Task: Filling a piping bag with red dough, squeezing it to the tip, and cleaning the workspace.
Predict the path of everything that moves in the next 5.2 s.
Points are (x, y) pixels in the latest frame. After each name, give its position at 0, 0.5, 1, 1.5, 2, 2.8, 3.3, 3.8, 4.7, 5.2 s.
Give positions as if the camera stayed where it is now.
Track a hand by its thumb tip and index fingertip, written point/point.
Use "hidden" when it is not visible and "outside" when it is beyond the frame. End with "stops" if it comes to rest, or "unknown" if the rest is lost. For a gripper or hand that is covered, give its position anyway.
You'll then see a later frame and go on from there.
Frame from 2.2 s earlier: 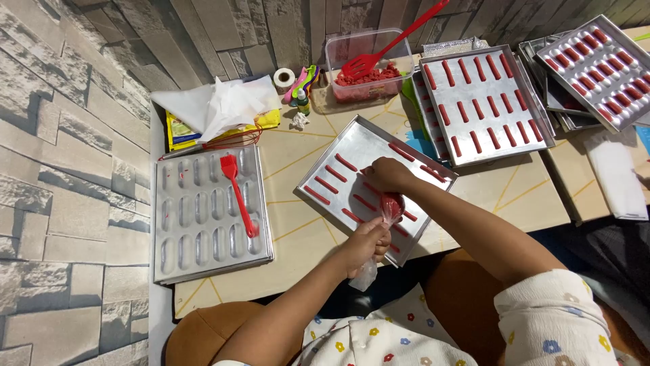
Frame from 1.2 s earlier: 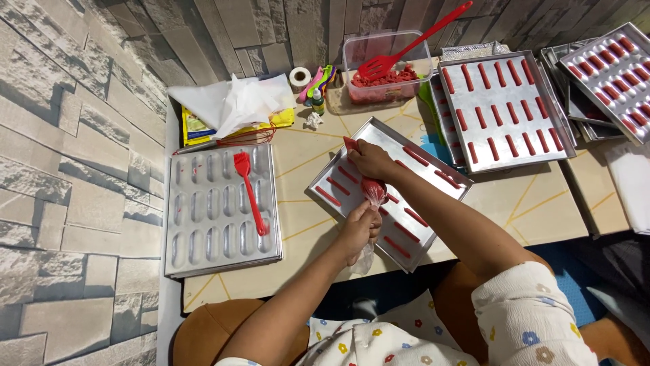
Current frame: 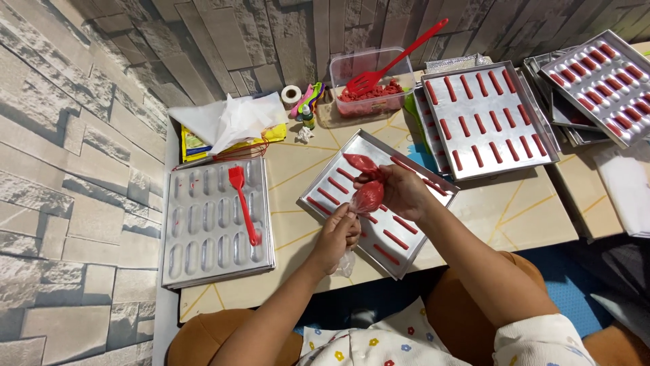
piping bag of red dough: (368, 196) (373, 202) (349, 228) (330, 239) (335, 235) (329, 232) (335, 237) (334, 237) (334, 231) (342, 229)
left hand: (354, 215)/(360, 212) (364, 230)/(374, 227) (350, 216)/(356, 206) (340, 217)/(344, 229) (343, 215)/(350, 221) (333, 207)/(341, 215) (341, 212)/(347, 221) (340, 210)/(347, 221) (334, 209)/(345, 207) (345, 216)/(354, 220)
right hand: (377, 169)/(363, 169) (380, 173)/(368, 174) (351, 201)/(339, 205) (348, 223)/(331, 210) (353, 205)/(346, 206) (351, 208)/(337, 197) (356, 201)/(348, 202) (358, 197)/(347, 199) (349, 196)/(345, 186) (345, 190)/(335, 201)

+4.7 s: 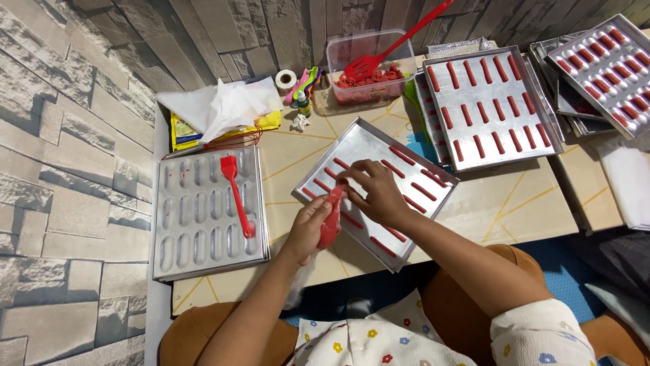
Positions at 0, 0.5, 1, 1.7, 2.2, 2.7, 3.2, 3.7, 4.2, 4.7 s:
piping bag of red dough: (329, 226) (338, 224) (354, 220) (408, 195) (388, 182) (381, 181) (379, 182) (379, 184) (383, 187) (387, 190)
left hand: (330, 203)/(341, 201) (341, 210)/(351, 214) (362, 223)/(359, 216) (410, 209)/(413, 208) (388, 189)/(397, 196) (379, 185)/(386, 195) (378, 187)/(386, 194) (379, 187)/(385, 196) (383, 190)/(388, 198) (388, 196)/(395, 202)
right hand: (346, 189)/(341, 179) (341, 184)/(331, 195) (358, 167)/(347, 178) (380, 144)/(384, 150) (353, 147)/(367, 151) (352, 152)/(362, 155) (348, 150)/(360, 156) (349, 151)/(361, 157) (355, 156)/(365, 162) (361, 155)/(369, 163)

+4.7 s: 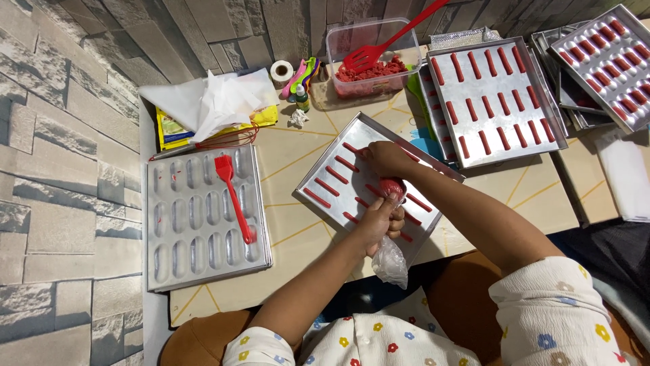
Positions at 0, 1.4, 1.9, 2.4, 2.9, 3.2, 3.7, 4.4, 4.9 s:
piping bag of red dough: (392, 188) (402, 196) (419, 199) (380, 204) (395, 204) (403, 202) (401, 204) (408, 197) (407, 173)
left hand: (395, 196)/(402, 202) (406, 203)/(410, 209) (420, 217)/(423, 216) (380, 220)/(382, 216) (391, 226)/(399, 225) (395, 223)/(406, 222) (396, 227)/(407, 230) (407, 215)/(413, 216) (409, 186)/(410, 187)
right hand: (364, 151)/(371, 160) (378, 160)/(381, 166) (411, 133)/(403, 142) (382, 172)/(361, 182) (397, 162)/(387, 165) (410, 155)/(405, 160) (408, 153)/(401, 152) (385, 145)/(386, 158) (373, 136)/(381, 143)

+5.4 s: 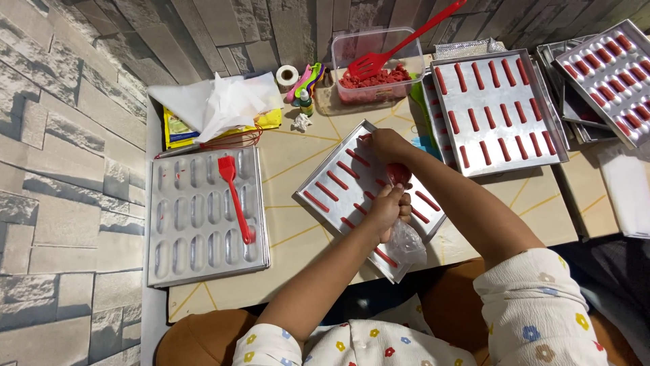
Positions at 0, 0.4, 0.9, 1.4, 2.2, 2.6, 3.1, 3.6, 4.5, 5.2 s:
piping bag of red dough: (398, 174) (398, 175) (403, 177) (409, 182) (416, 187) (422, 192) (379, 223) (329, 252) (294, 231) (296, 228)
flat metal tray with red dough strips: (375, 198) (375, 198) (375, 198) (375, 198) (375, 198) (375, 198) (375, 198) (375, 198) (366, 203) (361, 206)
left hand: (401, 186)/(397, 190) (403, 187)/(398, 190) (408, 190)/(404, 192) (414, 194)/(412, 196) (424, 200)/(422, 203) (428, 207)/(431, 209) (371, 245)/(376, 228) (333, 233)/(340, 236) (283, 203)/(288, 198) (284, 202)/(291, 194)
right hand: (367, 144)/(377, 148) (363, 142)/(376, 149) (368, 143)/(379, 150) (376, 147)/(382, 151) (386, 153)/(390, 156) (392, 157)/(397, 164) (394, 161)/(378, 173) (322, 212)/(316, 214) (397, 165)/(398, 153) (386, 156)/(392, 151)

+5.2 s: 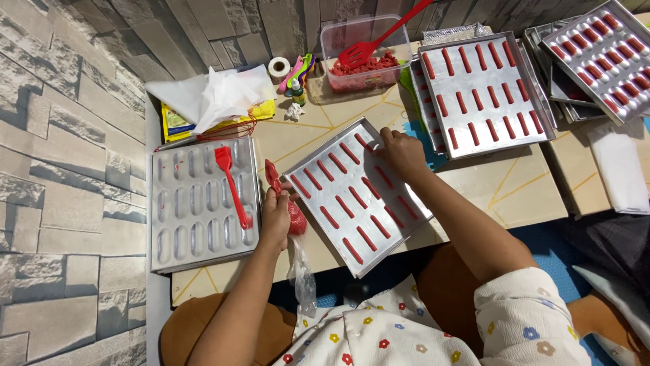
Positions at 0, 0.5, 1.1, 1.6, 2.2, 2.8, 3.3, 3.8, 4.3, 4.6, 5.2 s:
piping bag of red dough: (295, 218) (292, 212) (287, 211) (291, 217) (297, 219) (249, 218) (176, 226) (162, 225) (164, 222) (165, 223) (179, 234)
flat metal tray with red dough strips: (359, 195) (359, 194) (370, 180) (493, 82) (490, 90) stops
left hand: (283, 192)/(289, 185) (279, 186)/(283, 178) (273, 186)/(277, 178) (276, 191)/(280, 186) (286, 192)/(291, 188) (242, 181)/(245, 176) (149, 186)/(154, 175) (126, 189)/(127, 176) (129, 187)/(129, 175) (128, 188)/(128, 176) (180, 190)/(181, 187)
right hand: (381, 145)/(386, 139) (381, 141)/(389, 135) (415, 137)/(412, 131) (545, 124)/(552, 122) (529, 133)/(544, 132) (506, 117)/(508, 114) (270, 208)/(277, 197) (251, 206)/(264, 199) (252, 209)/(262, 207) (248, 207)/(260, 204) (251, 209)/(260, 202)

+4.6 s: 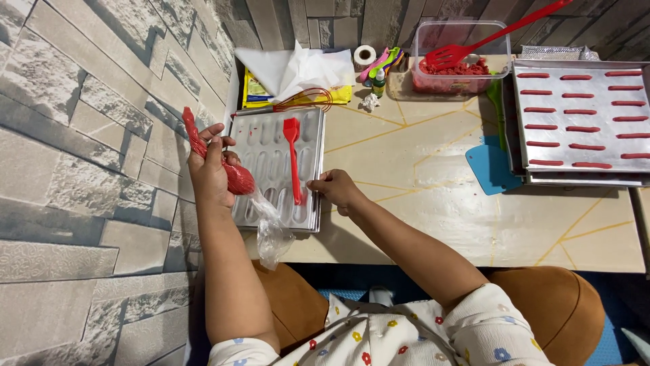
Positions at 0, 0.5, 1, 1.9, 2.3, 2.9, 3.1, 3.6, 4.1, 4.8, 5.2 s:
piping bag of red dough: (239, 180) (250, 194) (262, 189) (267, 194) (300, 175) (308, 179) (305, 167) (292, 156) (291, 155) (324, 168) (332, 179)
metal mold tray with oval cavities: (270, 168) (271, 169) (273, 166) (399, 172) stops
red silicone pastry brush: (294, 159) (294, 159) (275, 158) (283, 165) (271, 155) stops
white tissue sheet: (335, 68) (335, 68) (335, 68) (335, 68) (335, 68) (335, 68) (333, 65) (329, 66) (323, 73) (364, 164) (371, 120)
left hand: (216, 140)/(218, 128) (260, 151)/(259, 149) (277, 170)/(266, 163) (283, 175)/(276, 170) (314, 170)/(311, 163) (322, 177)/(322, 165) (320, 168)/(318, 158) (305, 153)/(302, 146) (302, 153)/(301, 146) (332, 157)/(327, 154) (340, 169)/(332, 168)
right hand: (308, 184)/(319, 184) (310, 187)/(318, 182) (320, 184)/(321, 173) (448, 187)/(450, 182) (454, 160)/(451, 151) (336, 94)/(330, 86) (319, 86)/(317, 79) (300, 69)/(302, 73) (333, 62)/(329, 58) (370, 171)/(363, 165) (377, 122)/(375, 118)

